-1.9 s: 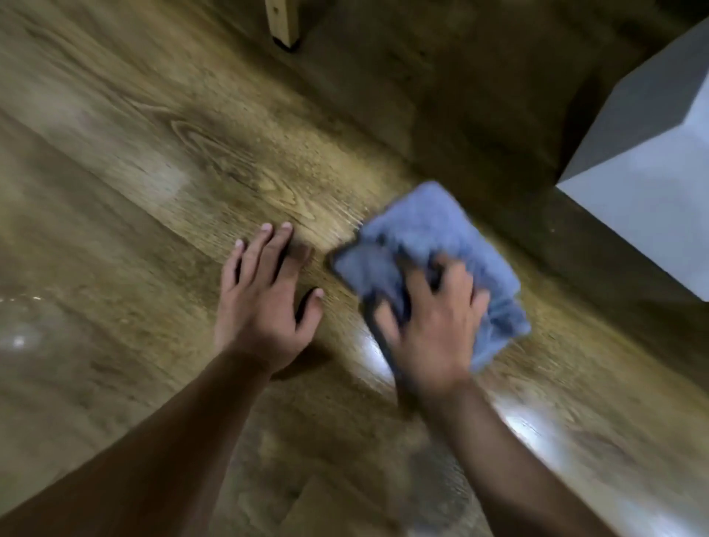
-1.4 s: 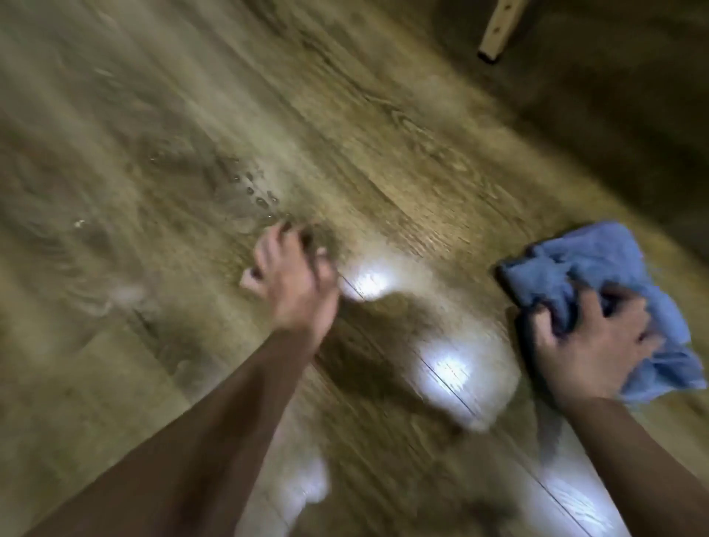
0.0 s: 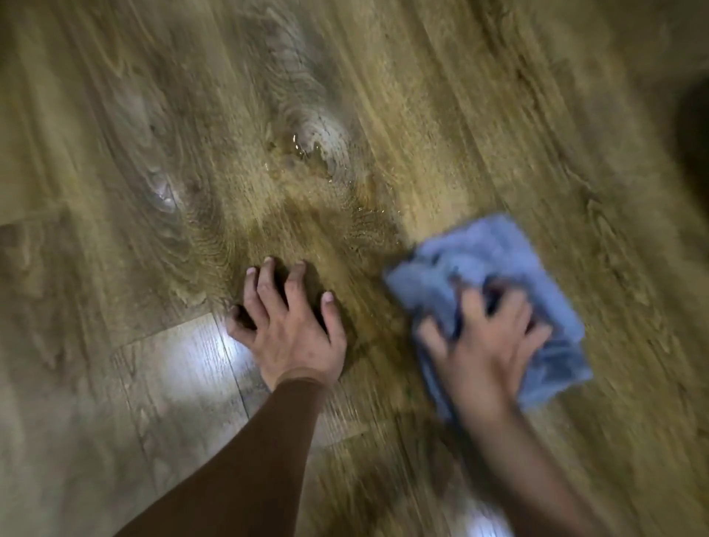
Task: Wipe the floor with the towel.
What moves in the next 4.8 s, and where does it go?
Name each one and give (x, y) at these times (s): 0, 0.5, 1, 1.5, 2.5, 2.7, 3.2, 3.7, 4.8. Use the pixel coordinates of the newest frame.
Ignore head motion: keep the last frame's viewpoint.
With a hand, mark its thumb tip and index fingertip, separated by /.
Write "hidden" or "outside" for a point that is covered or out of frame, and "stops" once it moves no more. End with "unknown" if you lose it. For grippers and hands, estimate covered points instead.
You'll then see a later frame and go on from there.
blue towel: (490, 312) (503, 256) (403, 430) (516, 184) (524, 192) (467, 270) (358, 312) (451, 357) (494, 336)
left hand: (322, 295)/(295, 272) (322, 295)/(297, 271) (250, 249)/(223, 236) (258, 246)/(228, 228) stops
right hand: (430, 302)/(464, 271) (447, 261)/(476, 239) (330, 466)/(354, 410) (461, 176)/(505, 160) (472, 176)/(513, 157) (413, 274)/(449, 247) (301, 346)/(321, 305) (388, 352)/(413, 306) (445, 311)/(477, 287)

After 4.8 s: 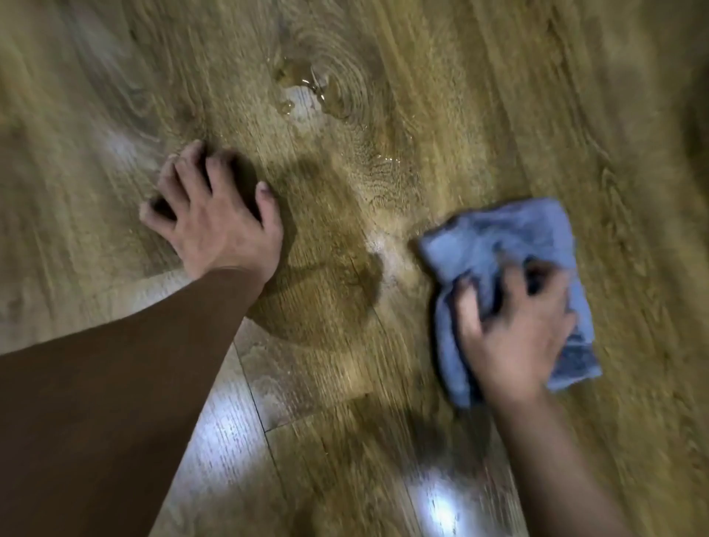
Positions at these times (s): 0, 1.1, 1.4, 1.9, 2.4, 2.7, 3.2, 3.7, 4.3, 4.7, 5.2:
blue towel: (510, 297) (416, 329) (544, 285) (399, 270) (532, 213) (435, 219) (389, 335) (458, 123) (408, 272) (307, 184) (483, 267)
left hand: (261, 186)/(223, 167) (261, 185)/(229, 164) (261, 185)/(226, 163) (257, 185)/(222, 166) (259, 186)/(225, 162) (258, 188)/(228, 171) (152, 126)/(115, 122) (157, 130)/(121, 122) (157, 130)/(121, 120) (152, 129)/(122, 119) (151, 130)/(121, 120)
right hand: (462, 270)/(494, 248) (355, 363)/(377, 315) (492, 265)/(525, 243) (338, 306)/(362, 261) (475, 176)/(513, 175) (376, 211)/(409, 196) (323, 338)/(353, 301) (406, 89)/(448, 82) (352, 283)/(383, 246) (247, 190)/(274, 163) (425, 258)/(460, 240)

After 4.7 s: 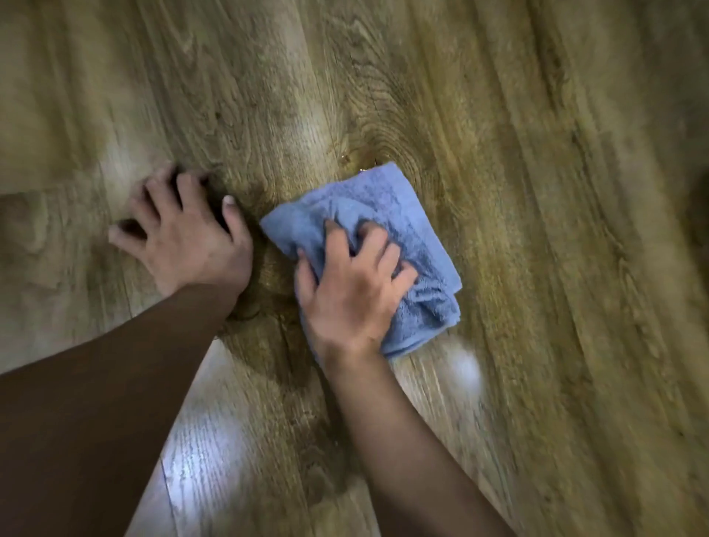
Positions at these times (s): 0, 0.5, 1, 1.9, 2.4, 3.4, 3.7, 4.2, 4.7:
blue towel: (366, 259) (526, 348) (373, 310) (356, 372) (549, 248) (371, 369) (357, 274) (456, 242) (456, 239)
left hand: (227, 201)/(197, 188) (226, 201)/(195, 188) (228, 202)/(197, 186) (225, 201)/(188, 191) (227, 200)/(193, 186) (224, 200)/(188, 188) (227, 202)/(192, 187) (228, 205)/(203, 201) (312, 100)/(238, 32)
right hand: (310, 262)/(335, 238) (471, 335)/(500, 318) (310, 339)/(334, 298) (305, 417)/(318, 370) (502, 215)/(552, 192) (302, 408)/(328, 347) (289, 296)/(318, 236) (403, 232)/(441, 208) (402, 227)/(436, 198)

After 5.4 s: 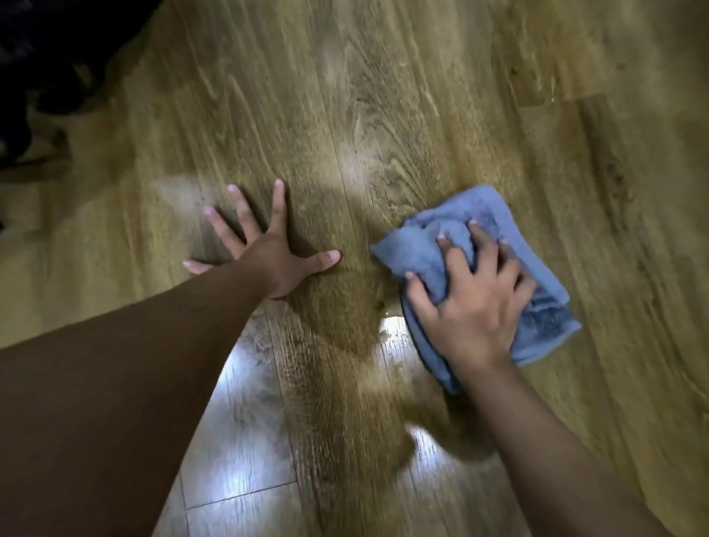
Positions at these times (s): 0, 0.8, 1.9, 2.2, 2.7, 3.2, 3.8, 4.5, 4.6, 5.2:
blue towel: (476, 286) (471, 318) (398, 183) (392, 142) (402, 332) (387, 253) (388, 189) (398, 371) (388, 364) (288, 135)
left hand: (349, 258)/(285, 185) (342, 258)/(278, 184) (269, 240)/(260, 201) (270, 239)/(253, 202) (272, 240)/(253, 202) (270, 241)/(252, 204) (271, 242)/(253, 206) (192, 245)/(182, 221) (148, 254)/(129, 236) (164, 254)/(146, 235)
right hand: (415, 273)/(449, 243) (412, 319)/(440, 283) (340, 174)/(373, 149) (339, 138)/(370, 111) (346, 367)/(367, 319) (329, 264)/(358, 226) (336, 199)/(362, 166) (334, 380)/(367, 341) (320, 371)/(353, 329) (225, 130)/(263, 104)

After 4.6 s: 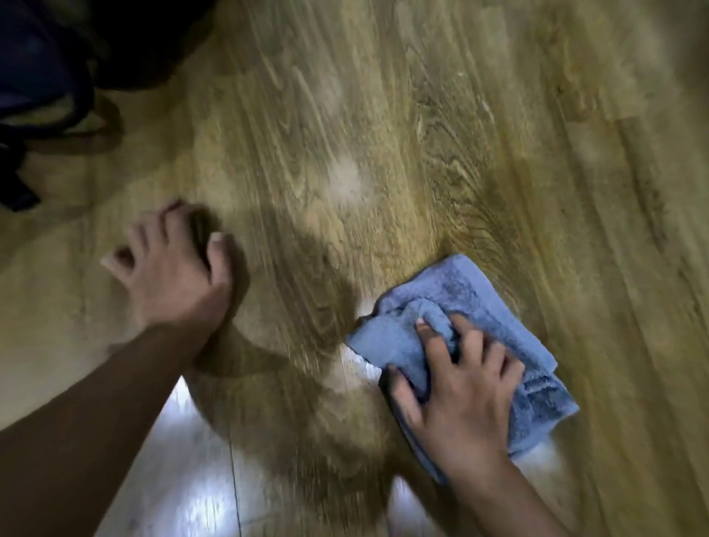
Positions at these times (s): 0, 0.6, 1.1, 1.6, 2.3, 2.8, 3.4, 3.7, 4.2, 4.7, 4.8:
blue towel: (463, 360) (356, 128) (344, 253) (352, 375) (216, 170) (314, 331) (556, 282) (558, 192) (519, 253) (473, 358) (478, 361)
left hand: (211, 237)/(185, 219) (222, 239)/(200, 219) (221, 241)/(197, 222) (72, 302)/(44, 294) (80, 300)/(55, 286) (117, 301)/(107, 281) (385, 219)/(351, 189) (386, 217)/(352, 187) (386, 218)/(355, 187) (319, 259)/(228, 185) (279, 280)/(178, 196)
right hand: (388, 367)/(420, 324) (295, 118)/(330, 97) (287, 279)/(315, 243) (285, 408)/(307, 356) (147, 183)/(183, 154) (254, 352)/(282, 306) (501, 264)/(539, 244) (506, 170)/(546, 160) (464, 244)/(497, 229) (414, 359)/(441, 329) (411, 356)/(440, 327)

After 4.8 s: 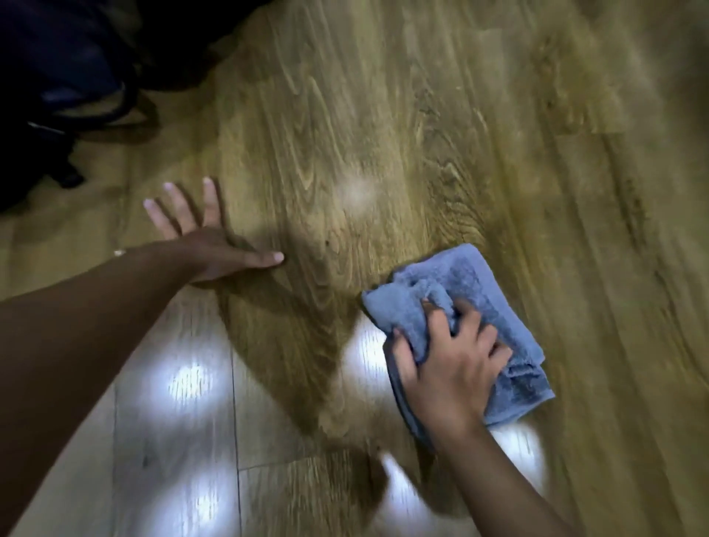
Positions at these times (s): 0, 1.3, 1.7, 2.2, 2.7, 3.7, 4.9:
blue towel: (459, 341) (601, 284) (654, 209) (652, 207) (654, 210) (604, 130) (613, 212)
left hand: (285, 258)/(201, 183) (541, 180)/(524, 152) (545, 188)/(525, 157) (557, 182)/(525, 154) (571, 141)/(502, 79) (558, 105)/(490, 107) (503, 142)/(479, 102)
right hand: (399, 334)/(426, 310) (557, 268)/(581, 247) (611, 185)/(635, 180) (610, 189)/(636, 178) (613, 187)/(636, 176) (562, 136)/(576, 120) (577, 214)/(590, 196)

